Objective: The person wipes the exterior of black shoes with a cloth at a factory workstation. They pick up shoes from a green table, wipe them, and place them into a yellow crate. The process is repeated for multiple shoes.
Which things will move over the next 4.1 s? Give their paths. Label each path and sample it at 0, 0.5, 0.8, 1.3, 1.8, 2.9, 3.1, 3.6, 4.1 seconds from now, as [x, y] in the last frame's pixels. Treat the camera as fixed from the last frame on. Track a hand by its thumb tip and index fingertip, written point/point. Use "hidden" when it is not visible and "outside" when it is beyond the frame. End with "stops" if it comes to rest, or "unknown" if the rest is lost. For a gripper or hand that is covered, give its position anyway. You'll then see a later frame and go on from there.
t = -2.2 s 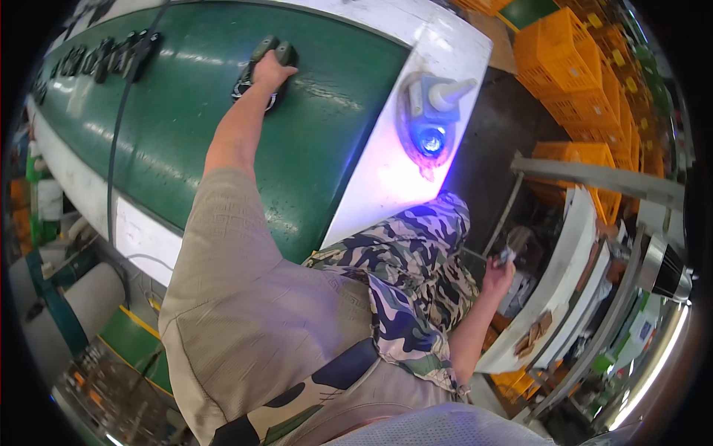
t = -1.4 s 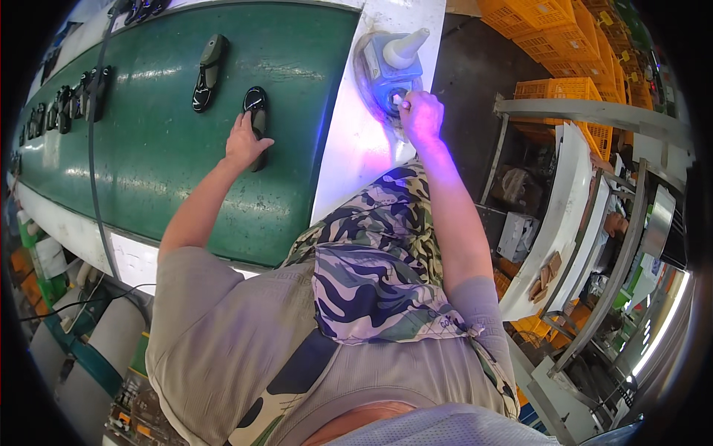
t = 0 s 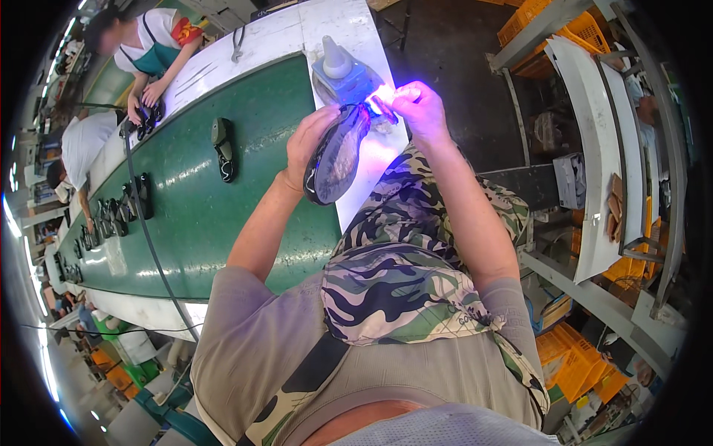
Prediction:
glossy black shoe on a green last: [336, 154] [361, 157] [376, 145] [401, 126] [391, 158] [415, 156] [418, 157] [426, 141] [450, 102]
small brush wrapped in white cloth: [385, 98] [398, 103] [418, 103] [459, 82] [450, 94] [466, 165] [473, 175] [490, 159] [525, 149]
left hand: [344, 141]/[334, 114] [360, 138]/[365, 114] [372, 135]/[375, 103] [386, 164]/[395, 123] [395, 178]/[409, 138] [419, 129]/[430, 130] [421, 128]/[433, 131] [417, 111]/[439, 118] [446, 83]/[453, 77]
right hand: [389, 99]/[396, 94] [402, 107]/[408, 100] [421, 110]/[428, 102] [462, 89]/[470, 85] [455, 100]/[469, 100] [469, 172]/[484, 169] [477, 179]/[493, 178] [494, 167]/[506, 169] [527, 158]/[529, 159]

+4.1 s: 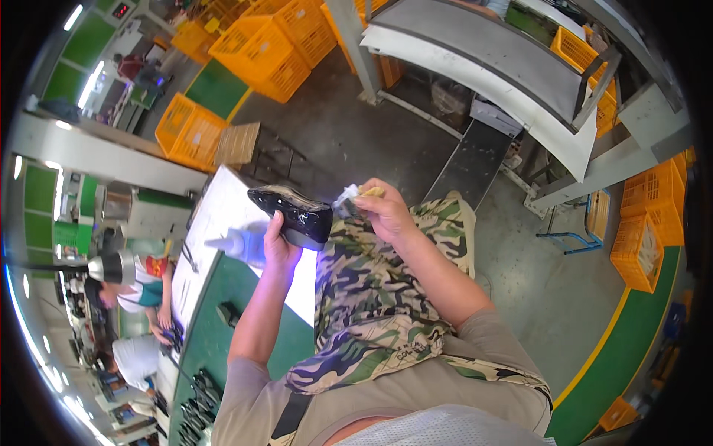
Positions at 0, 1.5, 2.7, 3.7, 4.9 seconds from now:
glossy black shoe on a green last: [230, 314] hidden [234, 319] [236, 312] [257, 297]
small brush wrapped in white cloth: [351, 195] [392, 193] [388, 177] [341, 203] [281, 244]
right hand: [358, 200]/[364, 195] [398, 191]/[401, 191] [393, 171]/[390, 172] [342, 200]/[348, 199] [285, 246]/[288, 236]

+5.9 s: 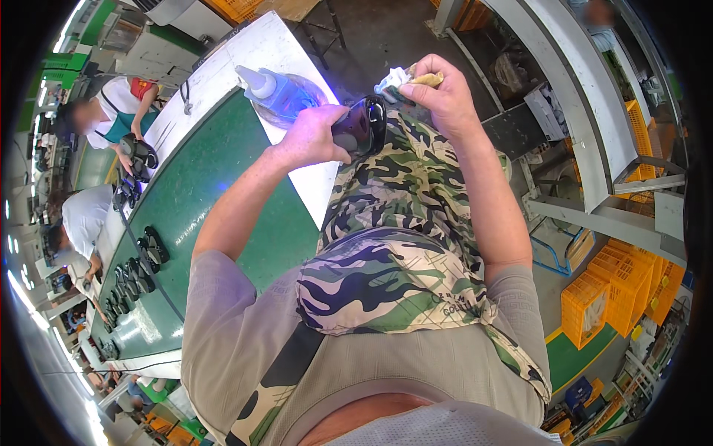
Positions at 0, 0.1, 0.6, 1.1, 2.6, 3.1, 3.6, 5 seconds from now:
glossy black shoe on a green last: [362, 127] [363, 130] [349, 142] [342, 132] [373, 60] hidden outside outside
small brush wrapped in white cloth: [398, 81] [400, 79] [388, 84] [374, 117] [453, 85] [456, 119] [450, 117] [460, 127]
left hand: [344, 157]/[349, 120] [346, 166]/[350, 127] [351, 157]/[359, 132] [338, 115]/[349, 113] [360, 61]/[356, 39] unknown
right hand: [402, 88]/[416, 82] [405, 85]/[419, 80] [392, 92]/[407, 87] [379, 124]/[391, 117] [459, 91]/[463, 93] [461, 120]/[461, 121] [455, 120]/[456, 122] [466, 123]/[461, 123]

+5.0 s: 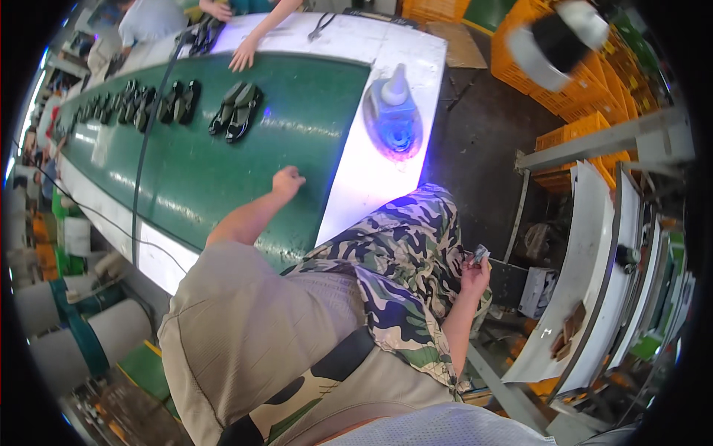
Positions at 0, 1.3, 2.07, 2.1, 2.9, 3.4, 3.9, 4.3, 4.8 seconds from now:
glossy black shoe on a green last: [243, 114] [266, 142] [266, 157] [265, 159] [356, 127] [386, 175] [394, 173] [401, 166] [397, 180]
small brush wrapped in white cloth: [479, 255] [411, 138] [413, 143] [414, 144] [442, 147] [441, 137] [440, 152] [451, 156] [460, 148]
left hand: [303, 180]/[296, 170] [267, 155]/[275, 138] [273, 157]/[269, 160] [270, 159]/[268, 161] [374, 154]/[380, 130] [388, 156]/[406, 139] [391, 155]/[414, 136] [383, 168]/[411, 144] [373, 201]/[393, 176]
right hand: [486, 257]/[483, 253] [415, 142]/[420, 139] [415, 145]/[418, 146] [418, 146]/[421, 148] [446, 152]/[452, 153] [443, 143]/[451, 141] [442, 157]/[451, 155] [450, 162]/[461, 163] [463, 156]/[472, 158]

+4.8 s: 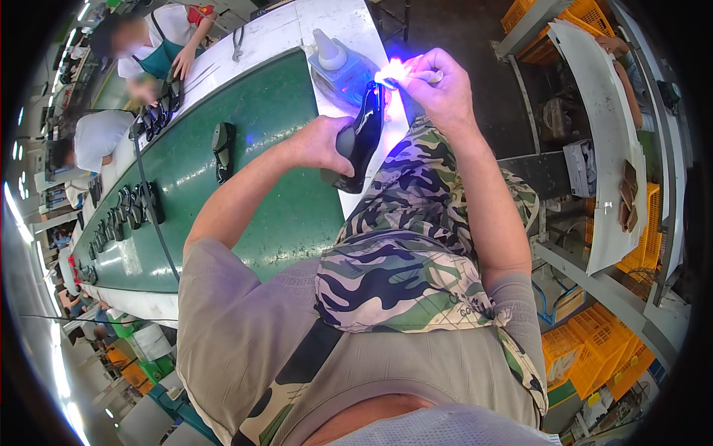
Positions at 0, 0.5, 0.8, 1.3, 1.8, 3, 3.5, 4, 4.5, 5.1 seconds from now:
glossy black shoe on a green last: [360, 139] [354, 143] [352, 138] [356, 139] [365, 147] [433, 63] hidden hidden hidden hidden
glossy black shoe on a green last: [224, 152] [224, 152] [224, 152] [224, 152] [224, 152] [224, 152] [224, 152] [224, 152] [224, 152] [234, 135]
small brush wrapped in white cloth: [397, 75] [387, 91] [382, 112] [390, 134] [406, 140] [487, 124] [486, 140] [485, 141] [487, 145] [500, 139]
left hand: [351, 171]/[359, 137] [350, 161]/[369, 137] [347, 139]/[367, 127] [351, 118]/[367, 123] [355, 124]/[379, 130] [432, 40]/[453, 51] unknown
right hand: [405, 79]/[416, 76] [393, 97]/[406, 94] [386, 117]/[399, 111] [396, 139]/[409, 131] [414, 147]/[428, 142] [485, 131]/[493, 135] [484, 143]/[490, 146] [482, 144]/[487, 146] [491, 148]/[491, 150] [507, 139]/[507, 141]

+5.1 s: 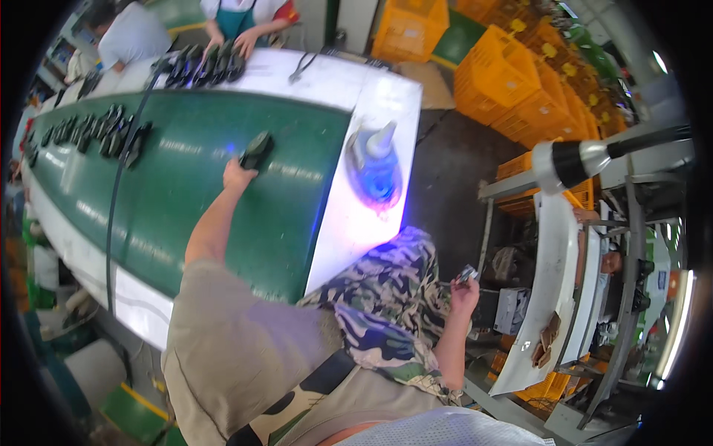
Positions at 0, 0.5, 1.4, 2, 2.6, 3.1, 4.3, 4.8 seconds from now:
glossy black shoe on a green last: [255, 153] [259, 166] [283, 200] [420, 267] [427, 264] [425, 249] [423, 266] [421, 256]
small brush wrapped in white cloth: [467, 275] [464, 265] [459, 252] [455, 214] [447, 233] [461, 238] [453, 235] [435, 247]
left hand: [255, 174]/[237, 156] [261, 178]/[262, 159] [281, 204]/[282, 199] [395, 237]/[423, 228] [405, 231]/[430, 221] [392, 236]/[420, 215] [403, 267]/[414, 244] [410, 239]/[415, 234]
right hand: [472, 277]/[471, 279] [468, 266]/[469, 269] [462, 253]/[462, 253] [456, 219]/[462, 219] [449, 239]/[456, 237] [460, 244]/[468, 242] [452, 242]/[463, 245] [434, 255]/[445, 256]

